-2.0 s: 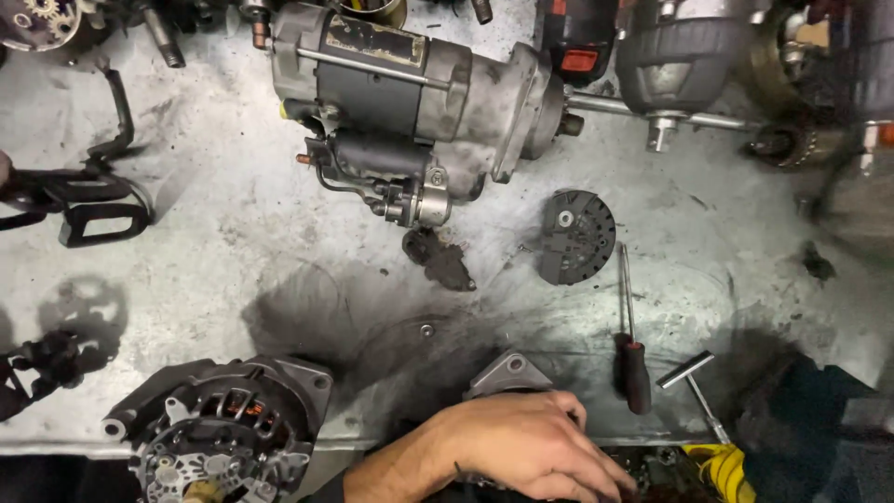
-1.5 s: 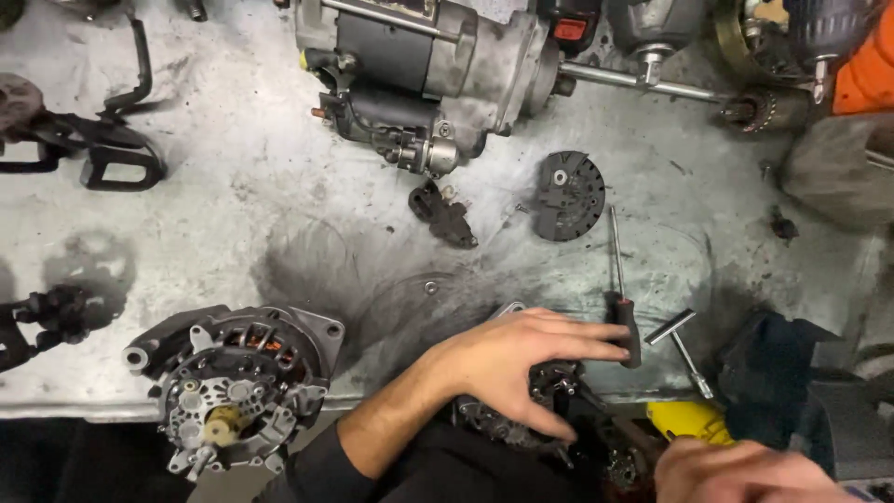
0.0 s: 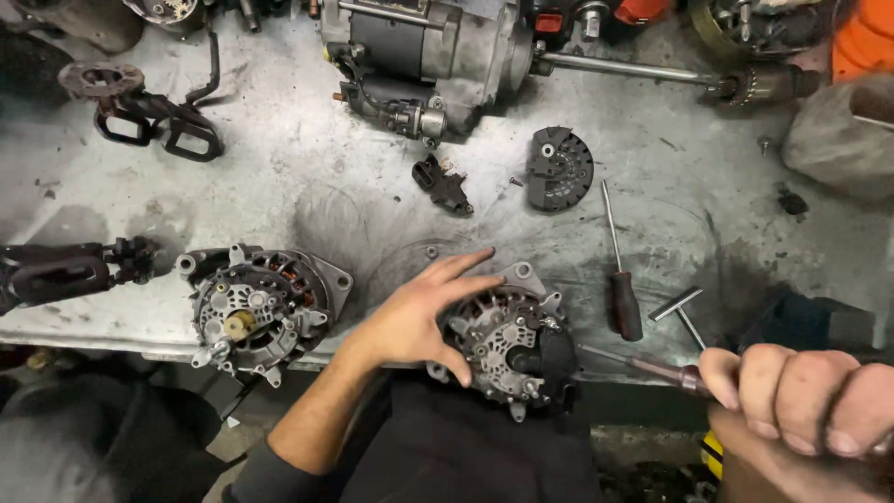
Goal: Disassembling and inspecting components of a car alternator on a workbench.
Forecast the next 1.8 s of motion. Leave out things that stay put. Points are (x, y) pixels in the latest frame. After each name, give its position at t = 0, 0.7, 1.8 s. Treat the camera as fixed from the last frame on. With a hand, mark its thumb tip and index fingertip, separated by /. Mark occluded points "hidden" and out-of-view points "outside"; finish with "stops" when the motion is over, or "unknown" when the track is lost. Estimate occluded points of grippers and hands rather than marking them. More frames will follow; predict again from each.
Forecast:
alternator with black regulator: (506, 344) (512, 351) (507, 363)
large brown-handled screwdriver with metal cap: (698, 379) (666, 438) (634, 502)
left hand: (465, 386)/(498, 282) (513, 428)/(541, 332) (519, 404)/(538, 334)
right hand: (888, 434)/(846, 439) outside outside

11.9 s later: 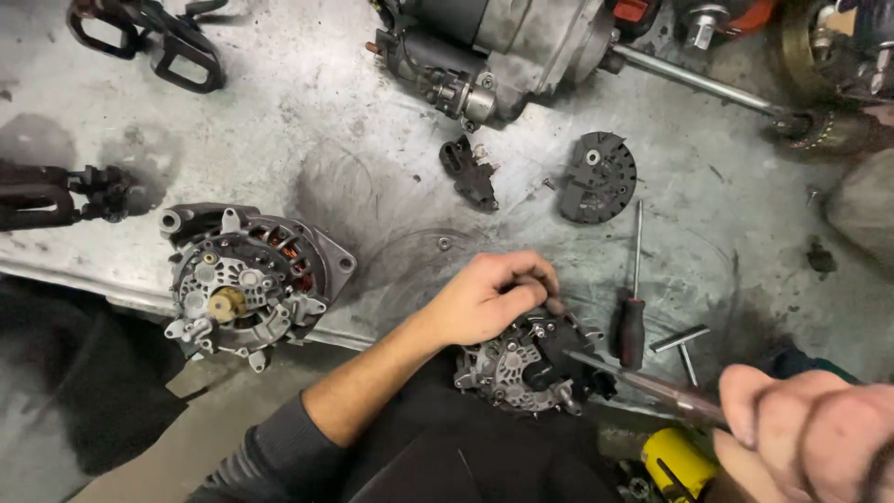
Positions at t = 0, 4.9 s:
alternator with black regulator: (531, 358) (502, 290)
large brown-handled screwdriver with metal cap: (691, 407) (655, 391)
left hand: (539, 295)/(551, 292) (541, 301)/(533, 277)
right hand: (886, 471)/outside (768, 406)/(793, 421)

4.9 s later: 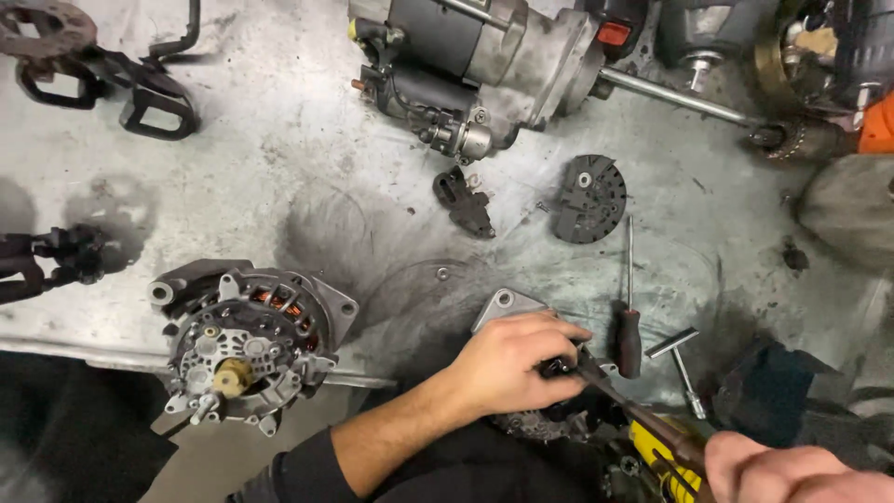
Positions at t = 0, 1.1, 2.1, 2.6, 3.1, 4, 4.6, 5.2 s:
alternator with black regulator: (538, 377) (565, 452) outside (565, 392) (570, 418) (577, 441) (565, 424) (571, 419)
large brown-handled screwdriver with metal cap: (677, 444) (708, 492) (701, 458) (754, 458) (784, 467) (773, 477) (800, 468) (800, 467)
left hand: (576, 384)/(566, 360) (584, 414)/(597, 384) (680, 485)/(753, 430) outside/(862, 451) outside outside outside outside/(892, 468)
right hand: (790, 460)/(816, 476) outside outside/(825, 465) (605, 332)/(619, 298) (615, 358)/(628, 330) (621, 365)/(668, 324) (611, 355)/(638, 313) (623, 352)/(643, 307)

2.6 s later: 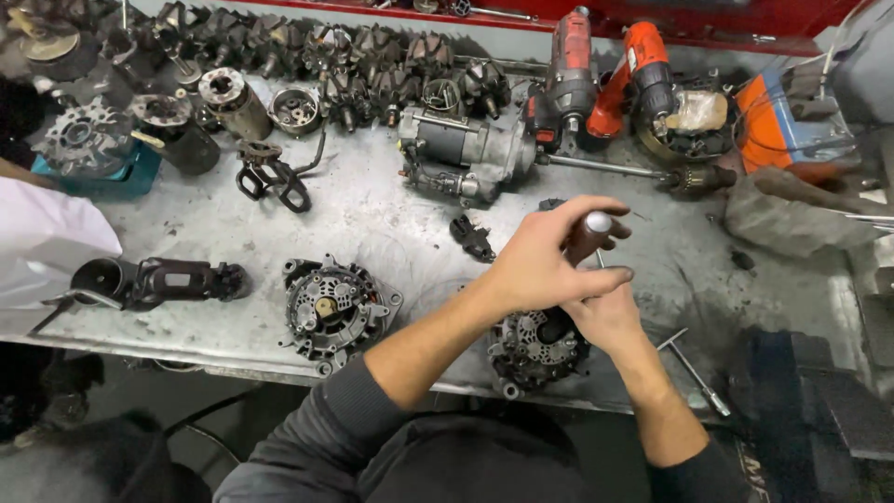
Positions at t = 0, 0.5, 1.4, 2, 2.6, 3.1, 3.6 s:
large brown-handled screwdriver with metal cap: (585, 242) (607, 247) (604, 254) (619, 248) (621, 250) (600, 243) (595, 238)
left hand: (618, 279)/(625, 216) (649, 260)/(648, 219) (654, 266)/(654, 223) (653, 268)/(659, 231) (670, 276)/(661, 233) (671, 270)/(644, 169) (663, 260)/(629, 188)
right hand: (554, 292)/(557, 270) (559, 296)/(563, 279) (556, 288)/(571, 250) (553, 292)/(562, 262) (563, 291)/(561, 255) (563, 289)/(557, 261) (557, 293)/(559, 272)

